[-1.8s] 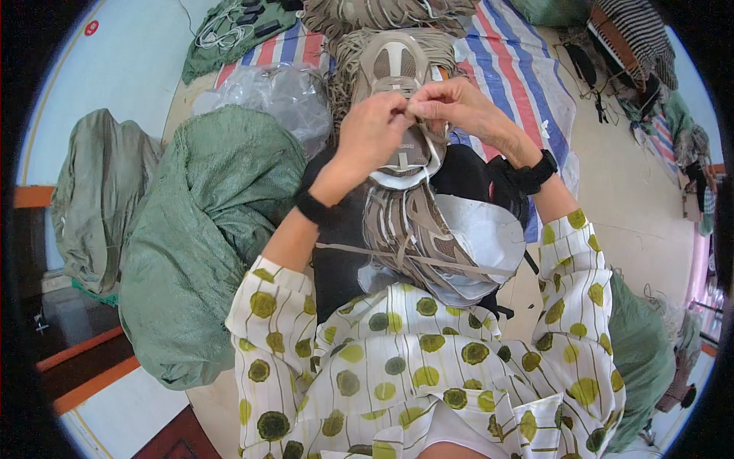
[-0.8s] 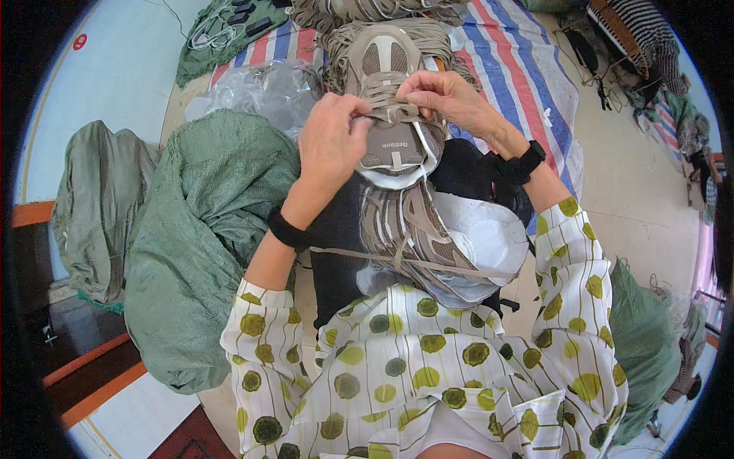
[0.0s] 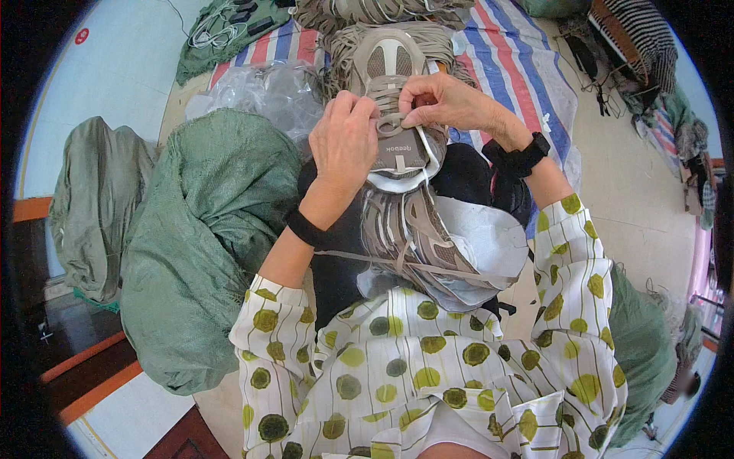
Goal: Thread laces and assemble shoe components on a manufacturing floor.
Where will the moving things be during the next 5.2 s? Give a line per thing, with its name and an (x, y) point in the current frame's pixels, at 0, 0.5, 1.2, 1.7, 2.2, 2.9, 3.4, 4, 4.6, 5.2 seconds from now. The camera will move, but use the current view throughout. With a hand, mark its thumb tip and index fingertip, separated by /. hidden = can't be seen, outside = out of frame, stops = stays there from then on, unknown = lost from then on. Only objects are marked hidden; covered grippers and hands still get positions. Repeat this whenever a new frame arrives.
left hand: (370, 119)/(371, 114) (316, 180)/(311, 180) (374, 117)/(377, 111) (389, 121)/(376, 116) (356, 120)/(348, 119) (208, 156)/(220, 150) (108, 229)/(109, 219) (391, 168)/(396, 146) (414, 149)/(409, 124) (401, 170)/(400, 150)
right hand: (406, 123)/(405, 117) (392, 120)/(406, 122) (418, 131)/(417, 122) (428, 121)/(434, 130) (420, 131)/(431, 142) (437, 118)/(432, 117) (626, 125)/(621, 113) (444, 119)/(441, 126) (430, 117)/(429, 118) (431, 116)/(433, 106)

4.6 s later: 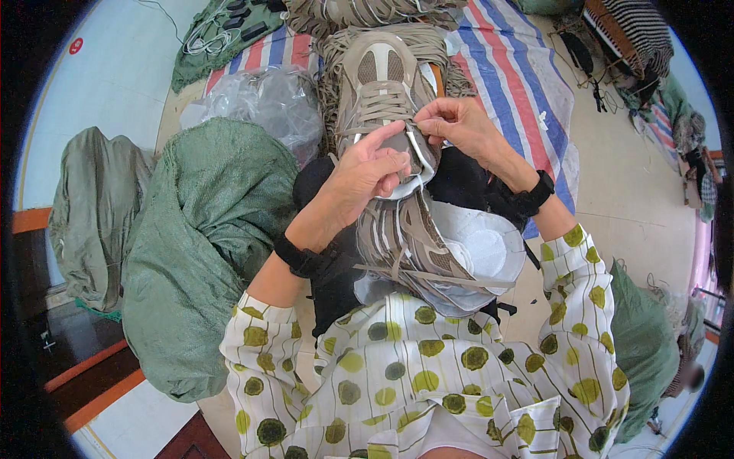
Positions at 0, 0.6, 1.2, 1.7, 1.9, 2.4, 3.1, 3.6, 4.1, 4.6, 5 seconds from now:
left hand: (406, 156)/(401, 129) (394, 177)/(393, 156) (341, 132)/(339, 125) (368, 142)/(355, 131) (353, 136)/(344, 129) (362, 136)/(368, 124) (363, 133)/(364, 125) (462, 265)/(468, 254) (377, 120)/(377, 112) (335, 111)/(342, 110) (352, 119)/(350, 105)
right hand: (422, 122)/(421, 123) (423, 121)/(425, 111) (384, 113)/(392, 110) (415, 143)/(425, 120) (424, 136)/(427, 120) (418, 143)/(414, 136) (422, 285)/(426, 273) (402, 170)/(402, 174) (381, 169)/(385, 179) (417, 191)/(421, 199) (456, 188)/(450, 181)

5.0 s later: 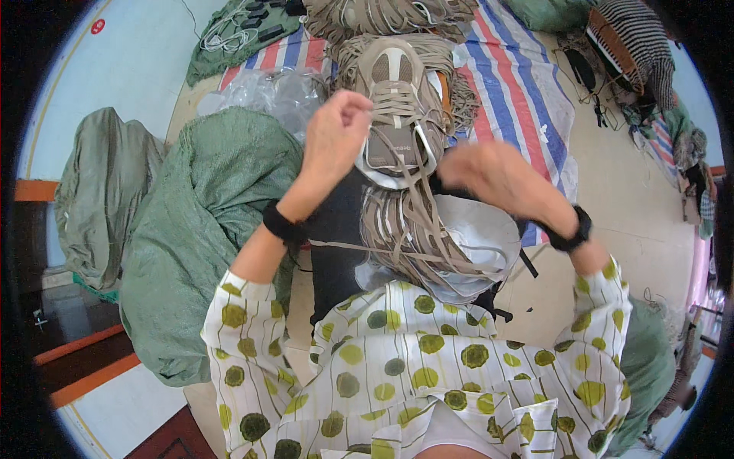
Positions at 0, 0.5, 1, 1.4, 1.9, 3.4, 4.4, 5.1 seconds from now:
left hand: (364, 115)/(362, 103) (416, 145)/(420, 140) (413, 145)/(420, 152) (359, 248)/(354, 262) (293, 228)/(295, 237) (194, 117)/(197, 97) (359, 110)/(351, 108) (265, 157)/(271, 149)
right hand: (456, 180)/(451, 175) (426, 112)/(423, 102) (411, 119)/(416, 113) (434, 104)/(432, 97) (426, 114)/(421, 114) (556, 112)/(539, 91) (470, 117)/(464, 122) (500, 122)/(493, 122)

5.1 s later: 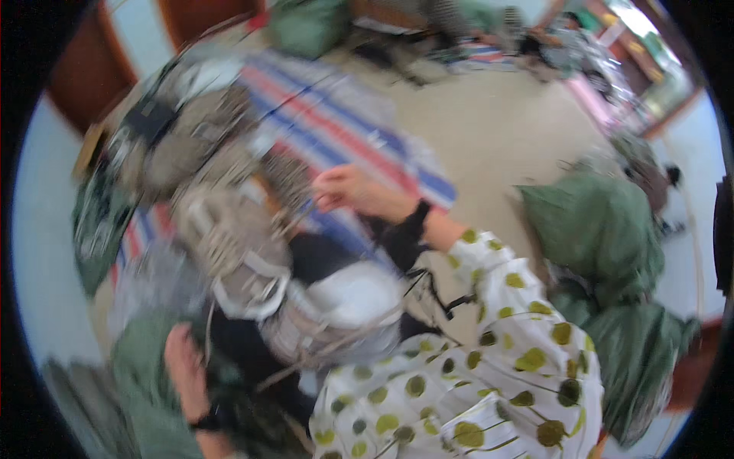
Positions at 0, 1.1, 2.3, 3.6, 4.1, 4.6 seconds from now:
left hand: (177, 339)/(177, 329) (252, 274)/(268, 279) (223, 279)/(221, 277) (272, 327)/(267, 321) (227, 272)/(221, 262) (216, 284)/(209, 273)
right hand: (318, 186)/(315, 189) (275, 243)/(272, 241) (265, 253)/(263, 237) (286, 294)/(287, 295) (256, 284)/(259, 276) (282, 291)/(286, 287)

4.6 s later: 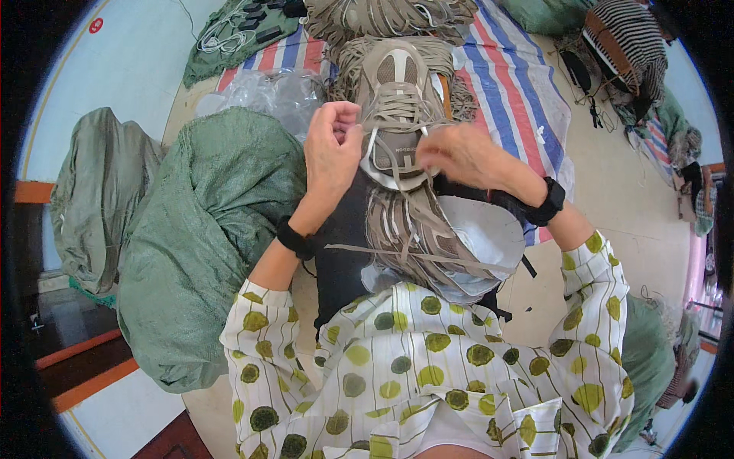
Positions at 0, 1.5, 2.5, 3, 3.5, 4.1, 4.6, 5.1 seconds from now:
left hand: (363, 129)/(363, 115) (231, 156)/(242, 138) (349, 143)/(348, 145) (377, 138)/(371, 133) (361, 139)/(358, 139) (369, 145)/(361, 138) (372, 144)/(375, 136) (390, 255)/(389, 248)
right hand: (427, 178)/(429, 178) (412, 185)/(417, 184) (515, 115)/(501, 106) (467, 130)/(464, 135) (443, 134)/(449, 140) (434, 148)/(443, 139) (435, 159)/(424, 141) (424, 258)/(426, 246)

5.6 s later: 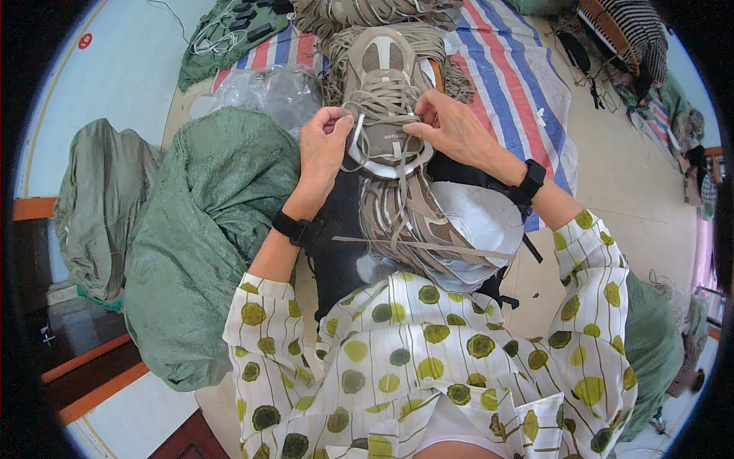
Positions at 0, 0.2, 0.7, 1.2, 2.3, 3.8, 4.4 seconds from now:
taupe sneaker upper with white lining: (385, 101) (387, 101) (387, 102) (390, 111) (405, 140) (475, 216) (475, 216)
flat taupe shoelace: (384, 98) (386, 97) (387, 99) (388, 113) (380, 129) hidden hidden
stack of unlaced sneaker uppers: hidden hidden hidden hidden (412, 81) (404, 95) (399, 110)
left hand: (350, 116)/(350, 117) (345, 118)/(350, 122) (351, 126)/(355, 127) (443, 221)/(448, 208) (384, 77)/(368, 77) (378, 134)/(350, 102) (384, 176)/(357, 132)
right hand: (416, 126)/(427, 114) (406, 140)/(408, 127) (391, 176)/(382, 166) (333, 92)/(334, 78) (462, 234)/(465, 225) (439, 125)/(449, 97) (444, 157)/(457, 124)

